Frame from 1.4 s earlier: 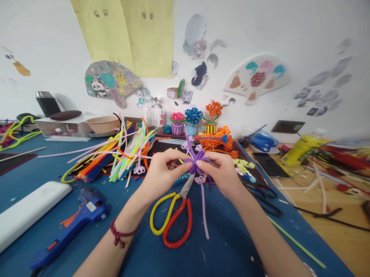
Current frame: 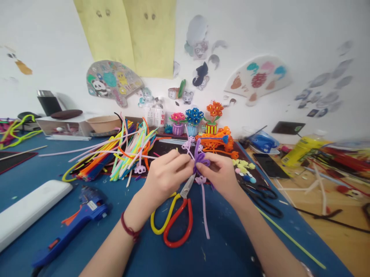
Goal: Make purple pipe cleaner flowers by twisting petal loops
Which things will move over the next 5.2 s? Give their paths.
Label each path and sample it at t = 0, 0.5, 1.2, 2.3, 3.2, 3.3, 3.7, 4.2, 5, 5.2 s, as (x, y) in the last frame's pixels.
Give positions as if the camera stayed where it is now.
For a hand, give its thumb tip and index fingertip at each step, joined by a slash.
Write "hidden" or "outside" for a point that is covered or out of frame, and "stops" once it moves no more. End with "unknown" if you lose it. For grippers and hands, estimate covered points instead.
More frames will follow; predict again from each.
left hand: (189, 164)/(196, 169) (193, 160)/(191, 169) (196, 164)/(195, 169) (190, 151)/(186, 154) (196, 161)/(188, 166) (195, 161)/(187, 166) (195, 167)/(189, 169) (196, 160)/(194, 163) (192, 154)/(190, 164) (194, 155)/(192, 165)
right hand: (196, 164)/(200, 172) (198, 164)/(192, 168) (196, 165)/(199, 171) (195, 159)/(194, 152) (199, 156)/(198, 159) (199, 155)/(197, 159) (196, 168)/(192, 171) (196, 163)/(196, 170) (200, 159)/(200, 165) (197, 162)/(194, 169)

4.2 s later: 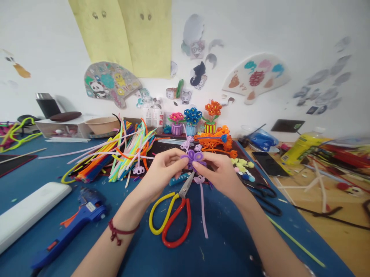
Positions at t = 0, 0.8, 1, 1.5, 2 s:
purple pipe cleaner flower: (194, 158) (197, 155) (193, 156) (191, 159) (196, 167)
left hand: (193, 160)/(191, 163) (188, 154)/(187, 164) (190, 155)/(188, 165) (194, 162)/(188, 168) (189, 166)/(194, 174)
right hand: (192, 163)/(193, 170) (197, 158)/(196, 165) (193, 162)/(191, 169) (190, 164)/(193, 173) (194, 167)/(198, 178)

